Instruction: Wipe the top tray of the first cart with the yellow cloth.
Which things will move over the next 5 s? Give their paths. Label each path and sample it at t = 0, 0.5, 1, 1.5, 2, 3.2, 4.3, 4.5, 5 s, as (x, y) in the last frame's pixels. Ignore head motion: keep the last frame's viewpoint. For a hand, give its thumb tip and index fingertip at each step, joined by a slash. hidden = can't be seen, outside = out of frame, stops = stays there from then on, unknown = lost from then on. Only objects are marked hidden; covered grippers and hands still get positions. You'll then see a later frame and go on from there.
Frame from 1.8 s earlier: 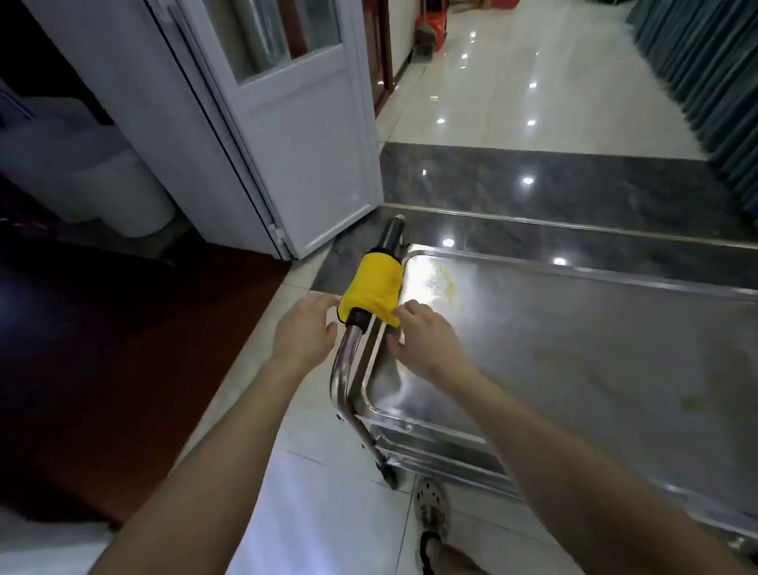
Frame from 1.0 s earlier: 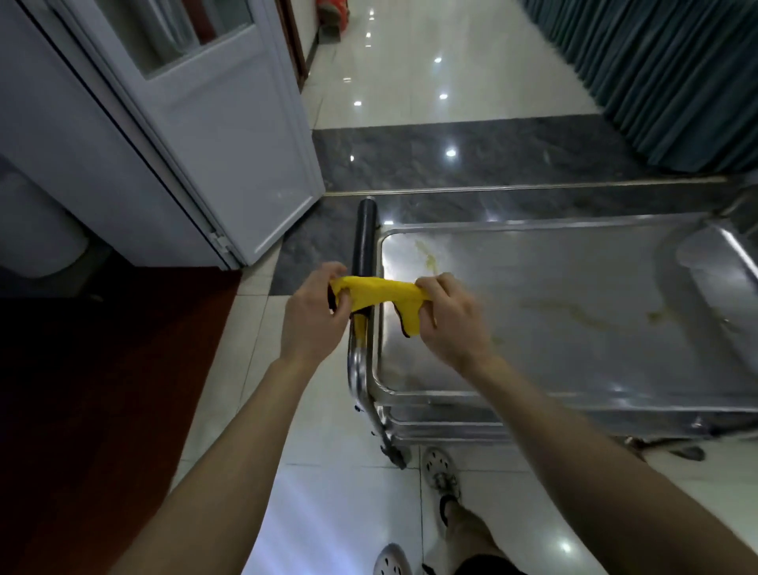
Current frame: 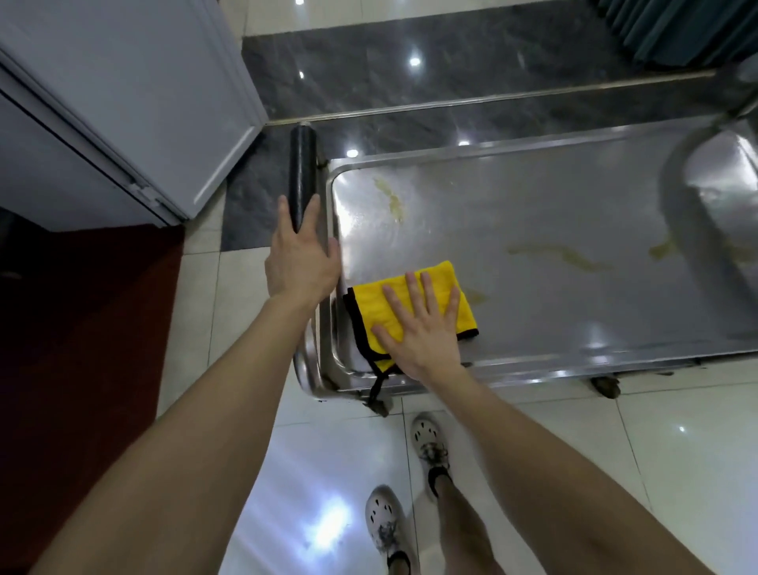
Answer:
yellow cloth with black trim: (410, 313) (454, 328) (440, 190) (383, 283) (356, 175) (360, 250) (482, 200) (425, 171) (359, 285)
left hand: (334, 236)/(314, 196) (329, 228)/(315, 201) (317, 216)/(300, 173) (310, 212)/(296, 170) (308, 213)/(292, 170) (306, 208)/(291, 167) (308, 230)/(290, 170) (305, 230)/(288, 170) (309, 225)/(291, 172)
right hand: (378, 325)/(392, 285) (418, 339)/(439, 296) (406, 197)/(424, 170) (363, 320)/(352, 280) (334, 196)/(328, 170) (328, 268)/(336, 238) (451, 206)/(464, 178) (395, 181)/(407, 155) (331, 310)/(333, 275)

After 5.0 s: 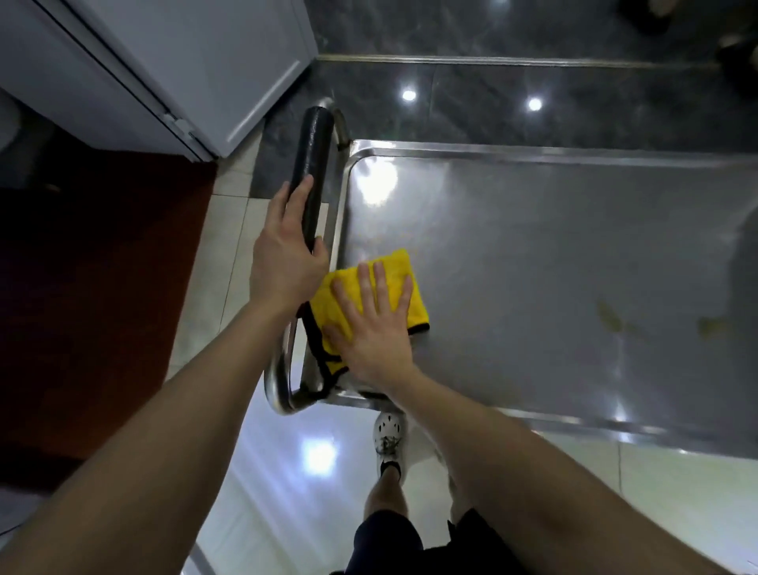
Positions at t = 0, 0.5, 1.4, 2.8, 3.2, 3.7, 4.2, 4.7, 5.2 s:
yellow cloth with black trim: (365, 306) (499, 290) (385, 191) (657, 334) (718, 207) (719, 193) (572, 214) (740, 277) outside
left hand: (319, 238)/(306, 176) (320, 238)/(306, 175) (315, 244)/(303, 180) (535, 333)/(543, 235) (543, 332)/(534, 237) (549, 331)/(539, 234) (545, 329)/(532, 237) (549, 332)/(545, 239) (544, 331)/(545, 243)
right hand: (331, 324)/(341, 284) (467, 292)/(488, 258) (351, 204)/(365, 171) (617, 355)/(636, 310) (668, 205)/(697, 179) (680, 206)/(696, 172) (548, 240)/(543, 210) (689, 271)/(721, 248) outside

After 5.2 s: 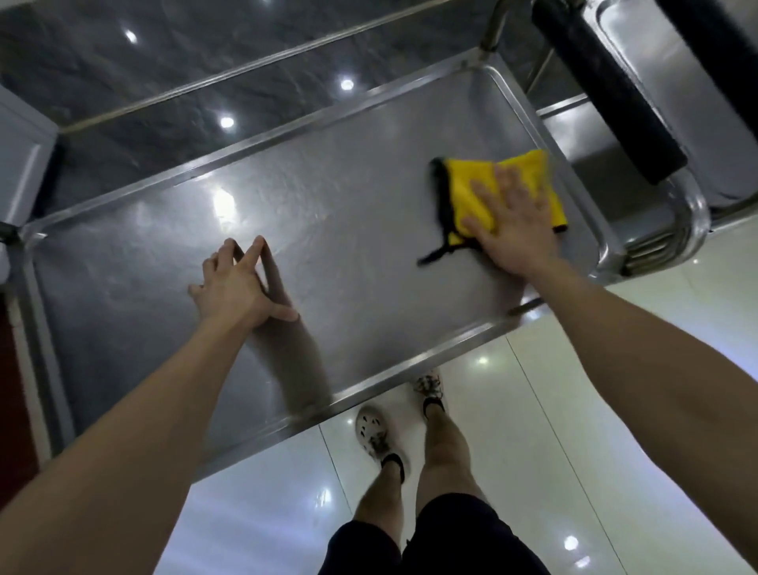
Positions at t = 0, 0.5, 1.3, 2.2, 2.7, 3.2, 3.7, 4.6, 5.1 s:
yellow cloth with black trim: (497, 199) (394, 281) (329, 321) (416, 291) (500, 249) (448, 91) (386, 265) (211, 330) (160, 325)
left hand: (302, 319)/(263, 236) (297, 326)/(240, 276) (301, 412)/(241, 321) (302, 416)/(246, 327) (398, 284)/(353, 196) (391, 280)/(345, 191) (358, 323)/(288, 250) (218, 471)/(127, 408) outside
right hand: (469, 218)/(479, 180) (381, 294)/(392, 253) (325, 353)/(292, 323) (392, 327)/(380, 282) (475, 279)/(468, 234) (417, 109)/(423, 73) (369, 304)/(347, 264) (199, 376)/(168, 342) (150, 369)/(121, 337)

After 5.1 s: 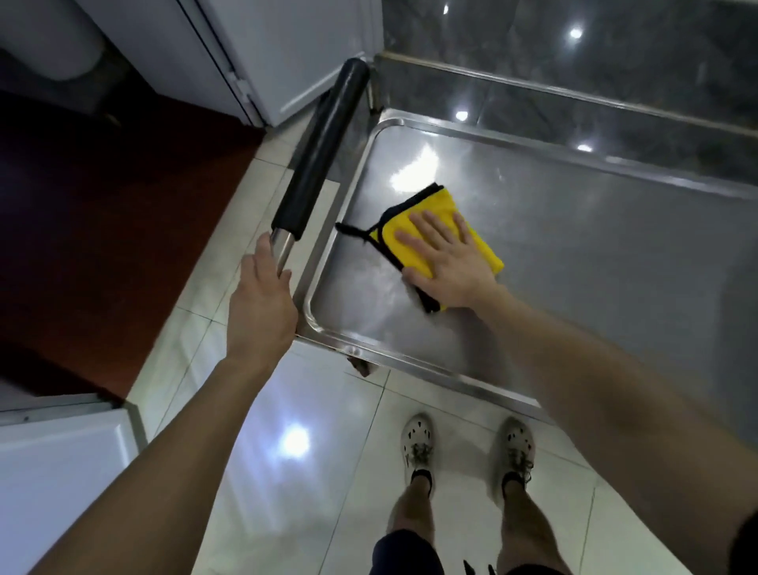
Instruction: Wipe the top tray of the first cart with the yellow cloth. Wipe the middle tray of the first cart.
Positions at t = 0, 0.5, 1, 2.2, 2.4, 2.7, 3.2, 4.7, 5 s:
yellow cloth with black trim: (436, 244) (375, 270) (423, 378) (392, 418) (406, 359) (414, 347) (406, 296) (443, 343) (492, 345)
left hand: (282, 273)/(262, 238) (285, 261)/(264, 228) (332, 364)/(327, 315) (371, 402)/(364, 379) (377, 349)/(364, 329) (336, 331)/(311, 321) (331, 314)/(326, 332) stops
right hand: (407, 268)/(403, 232) (335, 313)/(344, 258) (433, 408)/(419, 359) (427, 416)/(441, 402) (433, 357)/(458, 345) (390, 352)/(403, 327) (382, 300)/(396, 276) (418, 347)/(433, 320) (463, 342)/(486, 319)

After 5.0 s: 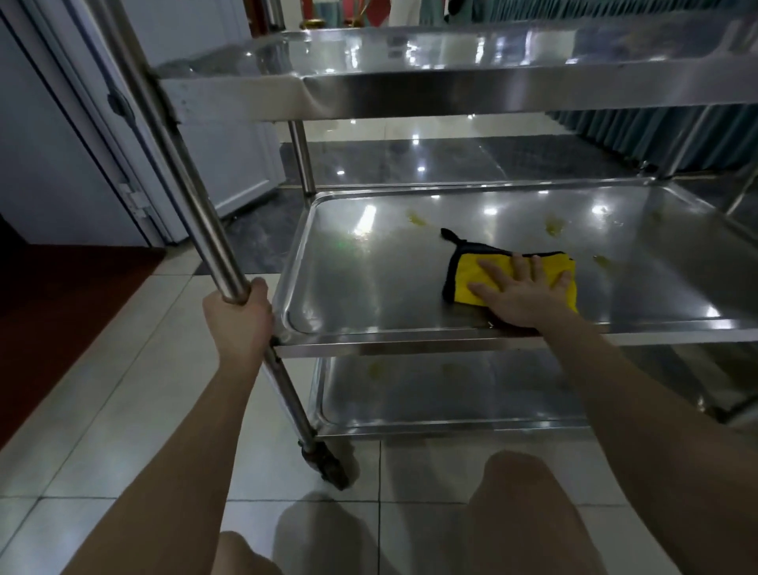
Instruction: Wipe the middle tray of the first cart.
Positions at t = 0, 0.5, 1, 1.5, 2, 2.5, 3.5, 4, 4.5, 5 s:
yellow cloth with black trim: (510, 279) (329, 294) (538, 298) (550, 302) (673, 267) (552, 264) (576, 260) (686, 264) (689, 281) (570, 266)
left hand: (262, 288)/(257, 307) (254, 283)/(243, 307) (263, 262)/(225, 281) (495, 277)/(482, 275) (502, 287)/(487, 287) (487, 289)/(485, 283) (482, 292)/(479, 281) (476, 291)/(477, 281) (471, 294)/(476, 281) (489, 285)/(480, 279)
right hand: (472, 283)/(484, 260) (296, 304)/(300, 278) (507, 304)/(516, 277) (536, 306)/(529, 279) (636, 267)/(634, 247) (534, 267)/(520, 247) (560, 266)/(547, 244) (659, 265)/(651, 245) (682, 288)/(661, 259) (548, 278)/(539, 253)

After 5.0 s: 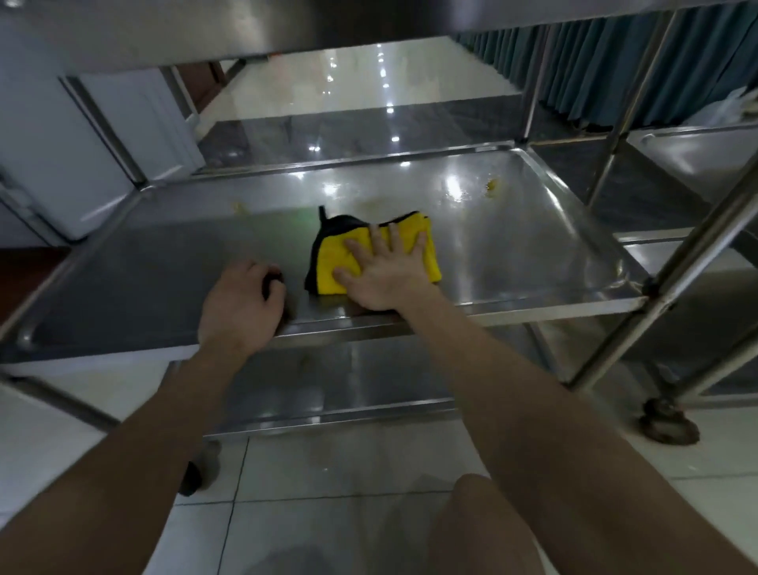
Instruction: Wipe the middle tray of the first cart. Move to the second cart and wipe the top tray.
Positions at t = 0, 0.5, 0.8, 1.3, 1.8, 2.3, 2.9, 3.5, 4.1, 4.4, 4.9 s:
yellow cloth with black trim: (373, 254) (335, 279) (314, 254) (193, 306) (159, 271) (83, 299) (99, 321) (83, 329) outside outside outside
left hand: (272, 282)/(273, 275) (162, 290)/(162, 291) (143, 295)/(143, 296) (68, 301)/(57, 285) outside outside outside outside unknown
right hand: (337, 270)/(349, 240) (299, 295)/(306, 260) (267, 266)/(293, 235) (157, 323)/(168, 293) (105, 286)/(145, 253) (20, 323)/(55, 289) (78, 351)/(83, 316) (76, 363)/(61, 332) outside outside outside

